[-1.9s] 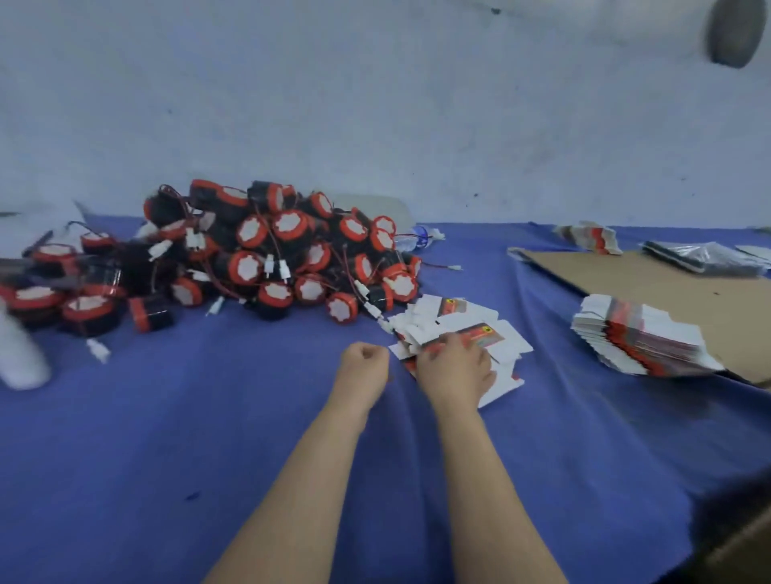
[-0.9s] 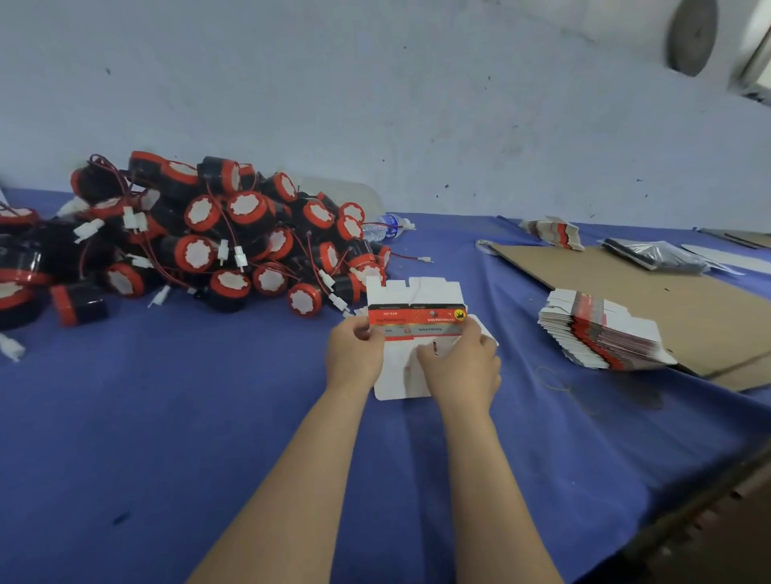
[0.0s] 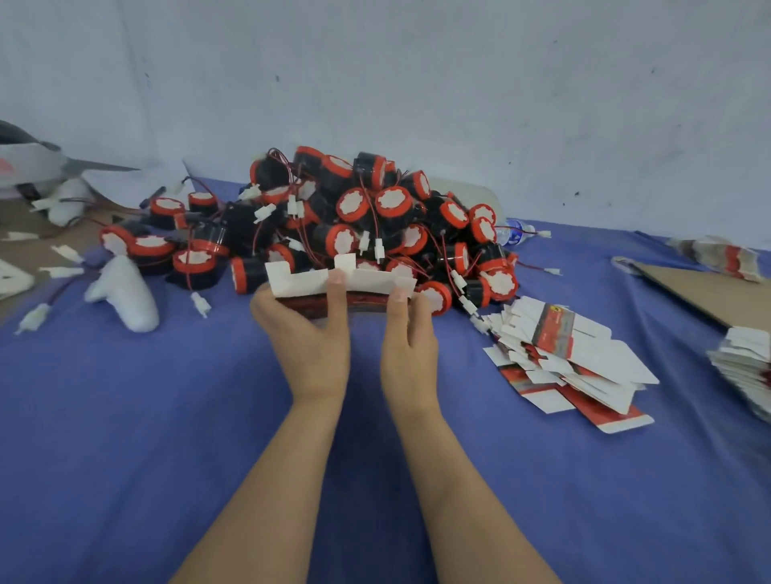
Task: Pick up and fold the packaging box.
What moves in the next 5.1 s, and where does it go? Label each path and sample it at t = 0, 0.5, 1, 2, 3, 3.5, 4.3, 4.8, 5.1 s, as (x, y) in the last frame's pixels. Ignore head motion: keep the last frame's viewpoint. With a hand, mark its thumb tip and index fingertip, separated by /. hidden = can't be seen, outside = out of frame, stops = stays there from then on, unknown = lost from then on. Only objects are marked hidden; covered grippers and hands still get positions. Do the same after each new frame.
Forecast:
red and white packaging box: (341, 299) (400, 299) (387, 319) (390, 318) (410, 321) (388, 318) (374, 303) (385, 292) (384, 309)
left hand: (337, 269)/(290, 271) (375, 306)/(373, 272) (351, 289)/(364, 286) (366, 315)/(372, 262) (396, 319)/(386, 266) (366, 301)/(373, 269) (348, 295)/(350, 273) (340, 279)/(379, 286) (363, 292)/(363, 306)
right hand: (391, 291)/(380, 302) (438, 282)/(398, 279) (397, 308)/(403, 292) (414, 300)/(401, 300) (412, 329)/(415, 290) (401, 292)/(404, 279) (404, 292)/(407, 287) (358, 320)/(351, 323) (374, 346)/(359, 339)

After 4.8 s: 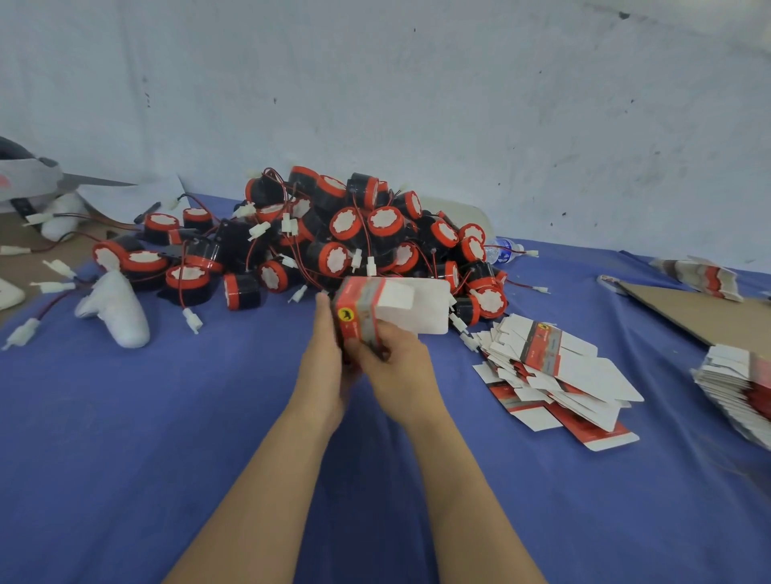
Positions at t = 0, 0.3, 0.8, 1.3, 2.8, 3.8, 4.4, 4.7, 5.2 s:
red and white packaging box: (376, 309) (375, 326) (373, 338) (355, 307) (362, 321) (368, 315) (370, 356) (381, 358) (322, 327)
left hand: (332, 296)/(370, 304) (354, 310)/(354, 323) (342, 331)/(347, 309) (358, 299)/(363, 300) (359, 303)/(354, 307) (367, 303)/(339, 282) (322, 329)/(331, 355) (337, 320)/(350, 341) (273, 309)/(281, 318)
right hand: (348, 337)/(342, 340) (364, 363)/(350, 356) (406, 314)/(399, 311) (410, 304)/(375, 323) (395, 303)/(358, 324) (393, 310)/(371, 319) (380, 327)/(386, 343) (437, 352)/(434, 348) (409, 314)/(422, 288)

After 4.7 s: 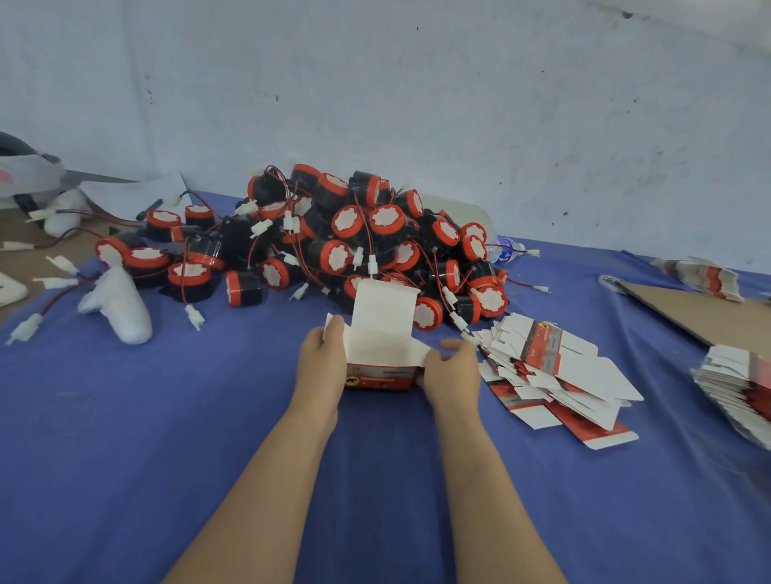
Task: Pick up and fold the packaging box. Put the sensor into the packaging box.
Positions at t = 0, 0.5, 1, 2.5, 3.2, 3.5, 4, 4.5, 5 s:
red and white packaging box: (382, 355) (323, 324) (323, 324) (367, 329) (378, 329) (412, 346) (375, 326) stops
round red and black sensor with wire: (426, 313) (417, 306) (401, 301) (375, 331) (369, 336) (403, 352) (363, 331) (370, 334) (374, 335)
left hand: (338, 317)/(352, 339) (275, 306)/(283, 315) (283, 308)/(288, 315) (344, 313)/(359, 333) (376, 333)/(321, 294) (408, 353)/(397, 309) (356, 314)/(356, 307) (363, 323)/(353, 304) (367, 327)/(350, 304)
right hand: (438, 350)/(435, 346) (410, 312)/(423, 286) (394, 298)/(422, 297) (368, 321)/(374, 342) (426, 312)/(427, 298) (491, 297)/(474, 323) (412, 326)/(407, 349) (443, 302)/(433, 303) (423, 338)/(413, 353)

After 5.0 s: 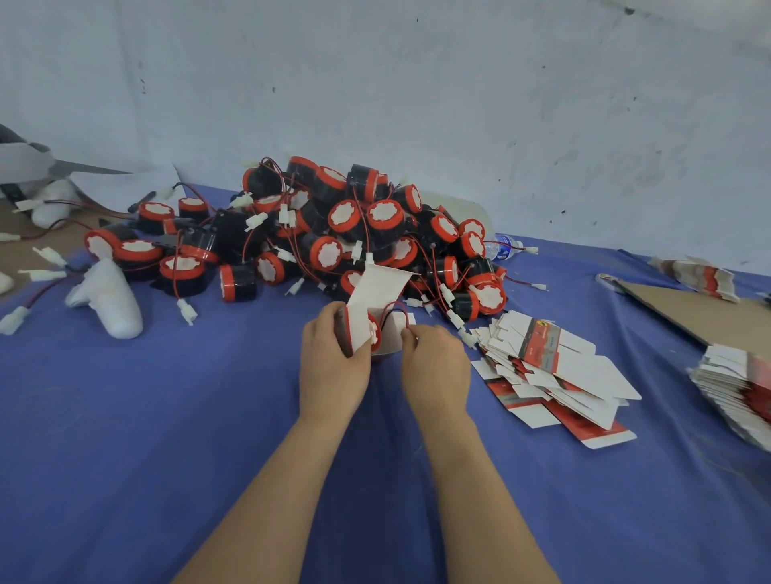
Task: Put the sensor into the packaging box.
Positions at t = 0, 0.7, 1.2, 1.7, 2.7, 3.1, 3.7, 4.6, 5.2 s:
red and white packaging box: (373, 323) (364, 312) (347, 318) (382, 324) (381, 325) (381, 328) (378, 337) (370, 344) (378, 346)
round red and black sensor with wire: (371, 331) (361, 317) (341, 322) (353, 325) (380, 331) (384, 339) (373, 340) (360, 344) (368, 345)
left hand: (364, 323)/(346, 299) (355, 319)/(328, 281) (335, 311)/(326, 300) (371, 339)/(360, 287) (374, 317)/(364, 308) (378, 327)/(360, 307) (367, 328)/(354, 312) (347, 335)/(347, 333) (358, 336)/(355, 334)
right hand: (420, 335)/(411, 351) (379, 363)/(361, 350) (369, 320)/(377, 326) (415, 310)/(422, 310) (411, 306)/(405, 331) (417, 323)/(408, 327) (411, 327)/(408, 328) (394, 333)/(417, 338) (402, 346)/(417, 351)

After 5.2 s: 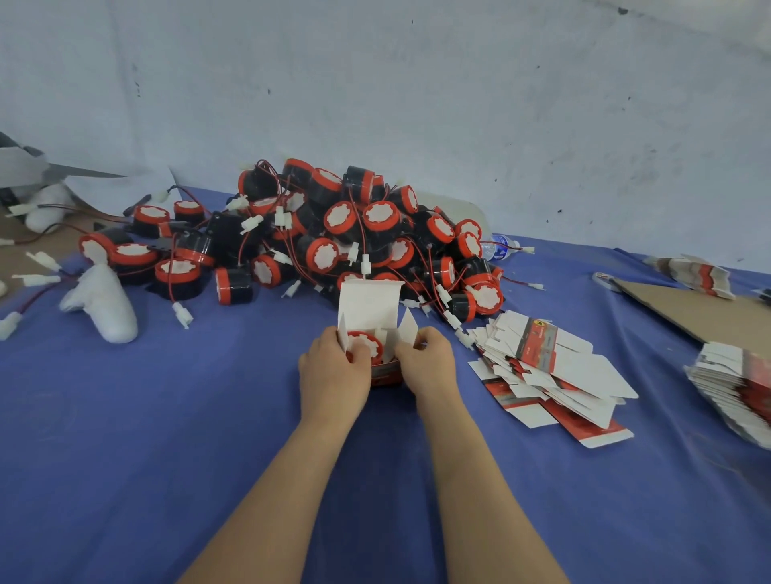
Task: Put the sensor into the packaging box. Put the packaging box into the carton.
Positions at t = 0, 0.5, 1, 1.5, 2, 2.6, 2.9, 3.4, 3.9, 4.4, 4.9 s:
red and white packaging box: (375, 348) (364, 336) (373, 344) (375, 346) (369, 347) (378, 351) (384, 352) (374, 349) (751, 312) hidden hidden
red and white packaging box: (538, 344) (538, 344) (538, 344) (538, 344) (538, 344) (538, 344) (538, 344) (538, 344) (538, 344) (538, 344) (494, 337)
left hand: (355, 338)/(352, 336) (352, 338)/(347, 336) (358, 338)/(342, 319) (356, 326)/(361, 329) (343, 337)/(347, 309) (377, 348)/(370, 326) (369, 338)/(369, 316) (356, 340)/(333, 320) (711, 284)/(692, 255) outside (541, 354)/(526, 348)
right hand: (399, 347)/(414, 352) (377, 331)/(367, 322) (396, 331)/(390, 319) (395, 339)/(395, 334) (379, 339)/(368, 336) (393, 359)/(389, 325) (401, 341)/(399, 320) (406, 343)/(399, 339) outside unknown

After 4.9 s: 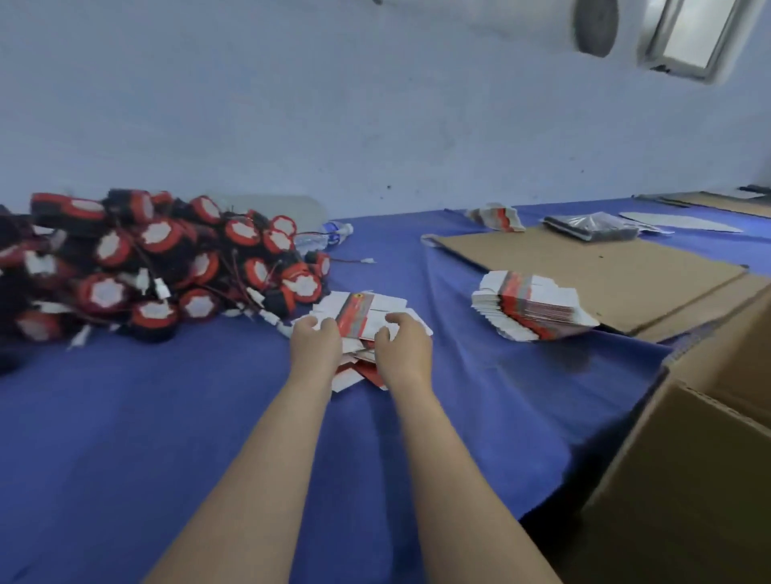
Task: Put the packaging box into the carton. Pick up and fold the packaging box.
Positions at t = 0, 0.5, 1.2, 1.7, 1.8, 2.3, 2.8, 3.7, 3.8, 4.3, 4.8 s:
red and white packaging box: (355, 315) (361, 322) (224, 292) (175, 336) (179, 333) (252, 335) (216, 342) (215, 342) (219, 340) (226, 341) (227, 336)
left hand: (332, 328)/(330, 325) (327, 334)/(327, 331) (126, 288)/(106, 282) (31, 338)/outside (41, 343)/outside (117, 373)/(136, 327) (66, 352)/(80, 320) (91, 354)/(67, 331) (96, 354)/(94, 338) (106, 362)/(89, 326) (104, 356)/(94, 324)
right hand: (385, 327)/(387, 313) (337, 344)/(355, 327) (199, 263)/(200, 266) (103, 347)/(116, 335) (105, 347)/(131, 323) (184, 314)/(195, 330) (169, 346)/(150, 344) (160, 342)/(174, 322) (176, 339)/(176, 326) (165, 343)/(161, 334) (168, 335)/(170, 328)

